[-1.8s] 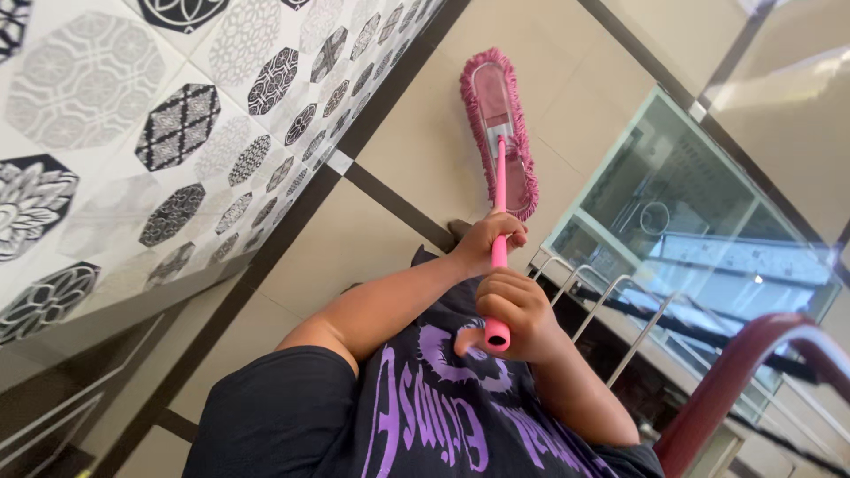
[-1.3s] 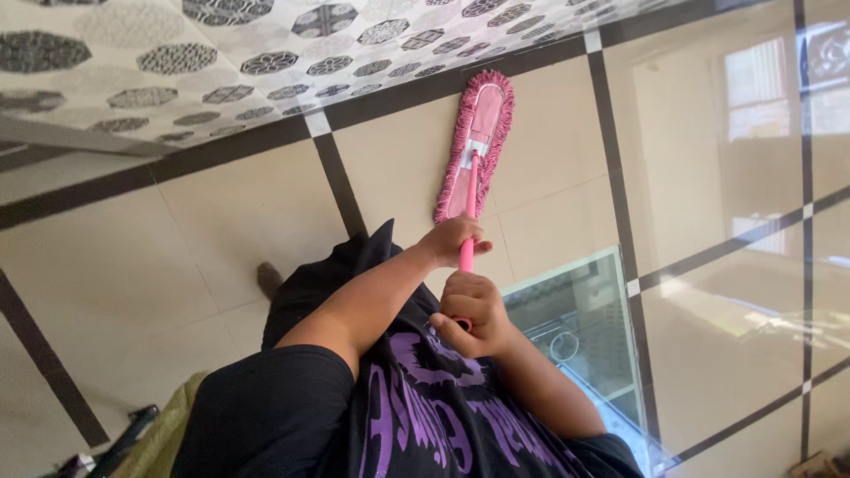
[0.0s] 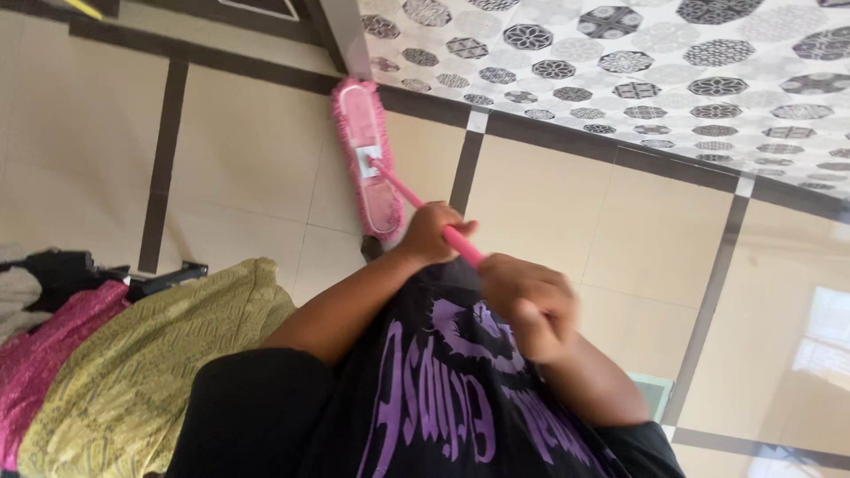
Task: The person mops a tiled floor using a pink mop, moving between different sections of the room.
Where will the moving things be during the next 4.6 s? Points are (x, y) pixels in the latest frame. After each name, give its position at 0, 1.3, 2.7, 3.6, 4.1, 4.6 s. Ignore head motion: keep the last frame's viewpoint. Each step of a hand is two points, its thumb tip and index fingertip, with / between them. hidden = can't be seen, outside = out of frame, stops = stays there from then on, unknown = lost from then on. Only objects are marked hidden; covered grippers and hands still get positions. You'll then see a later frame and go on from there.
pink flat dust mop: (385, 173) (246, 144) outside outside outside outside
left hand: (478, 227)/(453, 243) (372, 199)/(371, 199) outside/(45, 11) outside outside outside
right hand: (525, 303)/(529, 321) (373, 223)/(378, 242) outside outside outside outside

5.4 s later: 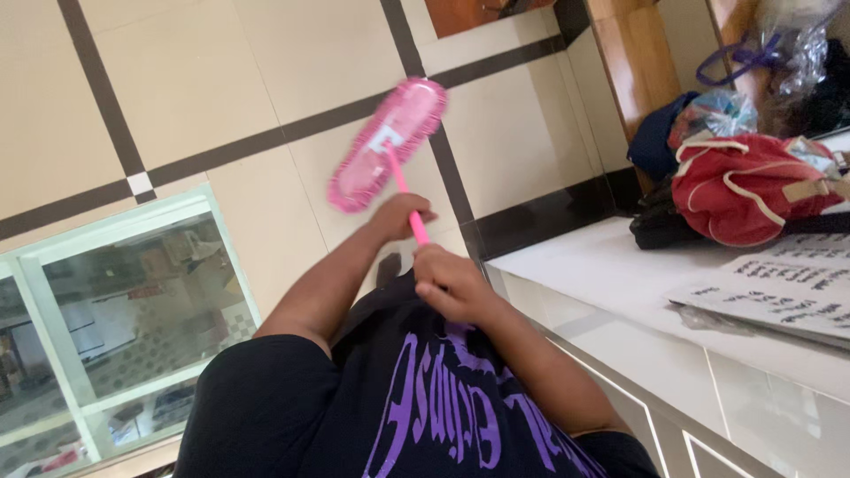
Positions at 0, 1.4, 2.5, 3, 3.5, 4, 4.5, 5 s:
pink flat dust mop: (394, 163) (444, 9) outside (134, 71) (157, 85) outside outside (82, 28)
left hand: (432, 220)/(416, 221) (490, 114)/(494, 110) outside (208, 69)/(218, 78) (217, 30)/(215, 34) outside outside (205, 29)/(215, 46)
right hand: (419, 287)/(428, 285) (503, 60)/(521, 53) outside outside outside outside outside outside

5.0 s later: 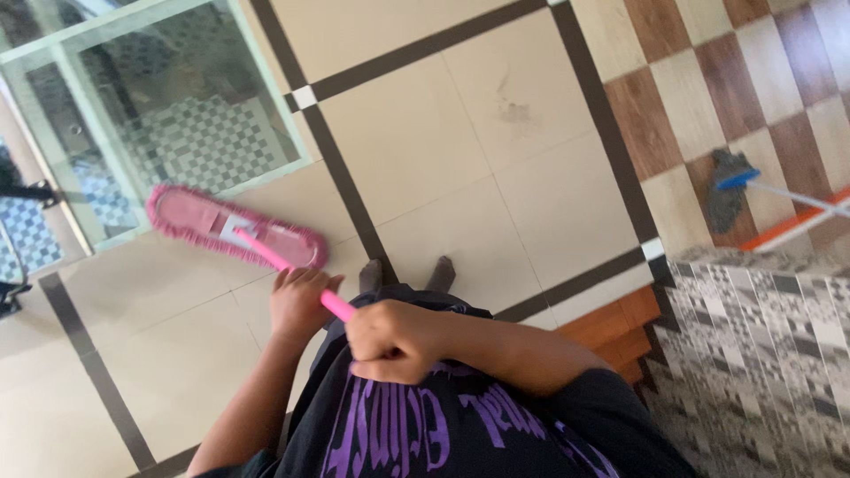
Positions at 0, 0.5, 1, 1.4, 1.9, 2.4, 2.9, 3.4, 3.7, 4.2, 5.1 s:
pink flat dust mop: (255, 243) (145, 311) (216, 92) outside outside outside outside outside outside (349, 12) (393, 102)
left hand: (339, 280)/(326, 288) (237, 274)/(238, 279) (337, 147)/(332, 151) (365, 96)/(359, 92) (176, 121)/(179, 110) (144, 115)/(144, 116) (248, 77)/(248, 73) (414, 76)/(415, 74) (383, 83)/(381, 72) (291, 127)/(293, 122) (322, 183)/(325, 180)
right hand: (361, 372)/(397, 355) (225, 311)/(249, 299) (286, 182)/(306, 190) (258, 95)/(294, 89) (28, 79)/(87, 71) (22, 64)/(59, 73) outside outside/(299, 6) outside outside (229, 118)/(233, 124)

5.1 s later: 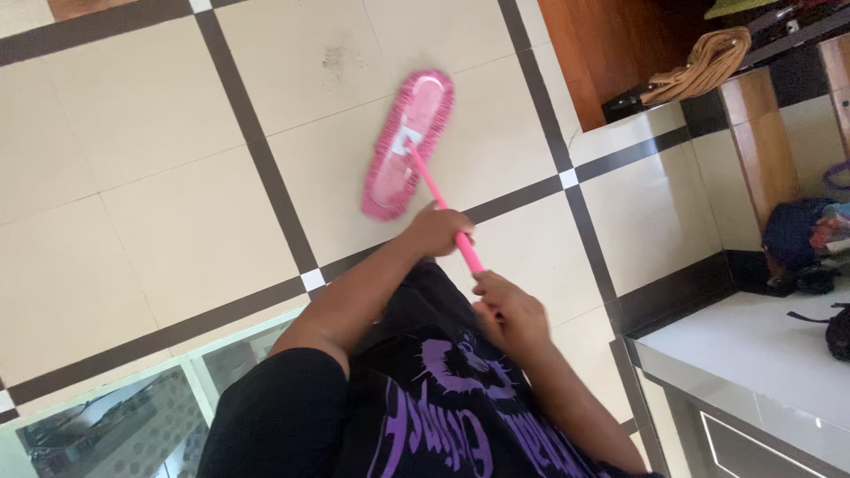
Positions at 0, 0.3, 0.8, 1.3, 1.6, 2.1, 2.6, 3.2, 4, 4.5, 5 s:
pink flat dust mop: (418, 163) (403, 103) (627, 77) (696, 146) (644, 127) (501, 38) outside (481, 75) outside outside (599, 169)
left hand: (468, 244)/(464, 241) (465, 196)/(464, 196) (662, 232)/(666, 228) (650, 208)/(650, 209) (600, 213)/(598, 210) (483, 150)/(480, 146) (461, 133)/(466, 125) (501, 177)/(505, 174) (442, 86)/(436, 84) (590, 163)/(579, 158) (607, 253)/(610, 253)
right hand: (472, 301)/(484, 296) (513, 251)/(518, 250) (735, 350)/(731, 350) (648, 170)/(663, 195) (620, 177)/(640, 204) (496, 129)/(519, 150) (544, 155)/(557, 167) (532, 148)/(554, 136) (512, 112)/(523, 102) (795, 247)/(810, 219) (655, 212)/(675, 211)

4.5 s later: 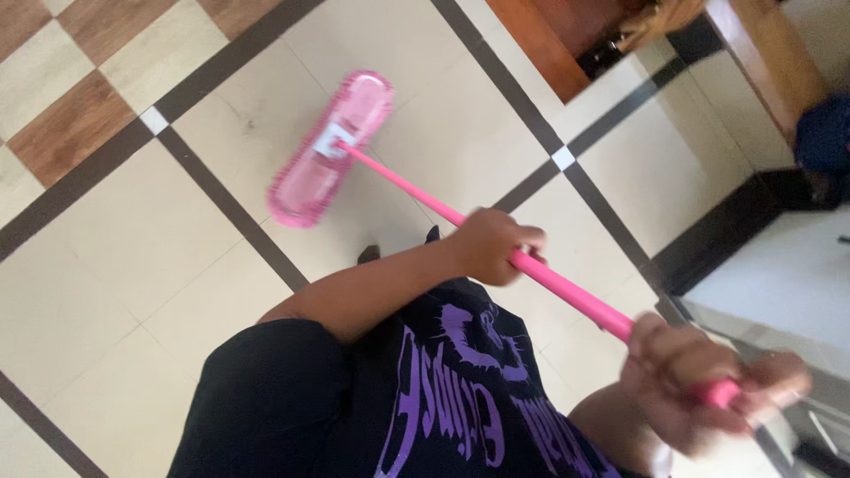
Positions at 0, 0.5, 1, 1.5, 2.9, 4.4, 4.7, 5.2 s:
pink flat dust mop: (372, 163) (561, 233) (496, 175) (328, 102) (701, 425) (538, 235) (745, 273) outside
left hand: (541, 259)/(529, 257) (598, 295)/(603, 291) (523, 253)/(522, 232) (423, 179)/(421, 179) (617, 430)/(611, 433) (533, 312)/(506, 310) (668, 350)/(647, 340) (770, 339)/(760, 338)
right hand: (729, 418)/(741, 378) (614, 307)/(632, 311) (507, 289)/(530, 289) (458, 250)/(480, 258) (608, 443)/(620, 476) outside (702, 466)/outside (837, 360)/outside

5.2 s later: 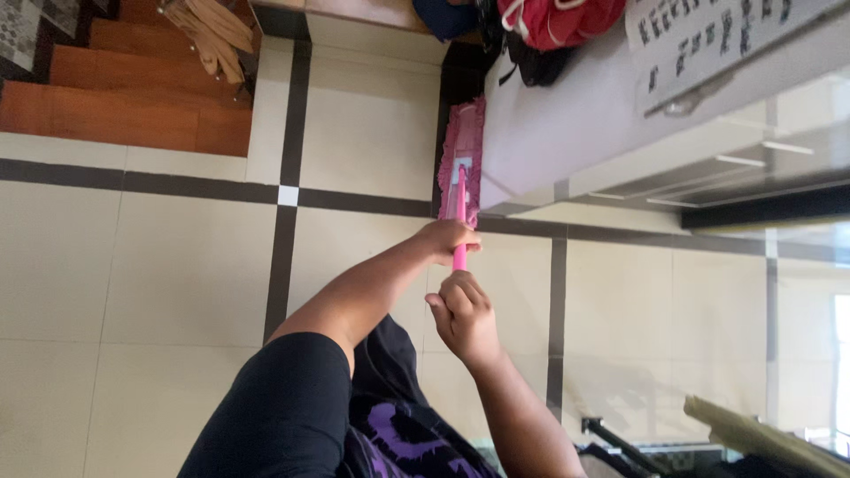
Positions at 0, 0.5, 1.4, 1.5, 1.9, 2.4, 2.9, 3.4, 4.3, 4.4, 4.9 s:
pink flat dust mop: (462, 186) (454, 131) (275, 268) (239, 303) (193, 373) (370, 209) (365, 109) (302, 173) outside (94, 464) (136, 449)
left hand: (484, 238)/(478, 244) (460, 207)/(450, 210) (355, 291)/(338, 301) (336, 301)/(321, 314) (350, 350)/(330, 373) (437, 270)/(423, 275) (386, 195)/(376, 196) (351, 254)/(339, 258) (259, 412)/(246, 432) (289, 408)/(270, 424) (269, 408)/(256, 415)
right hand: (427, 293)/(443, 299) (418, 238)/(436, 252) (339, 371)/(378, 376) (328, 367)/(361, 379) outside (377, 375)/(414, 387) (320, 259)/(343, 258) (297, 362)/(333, 352) outside outside outside

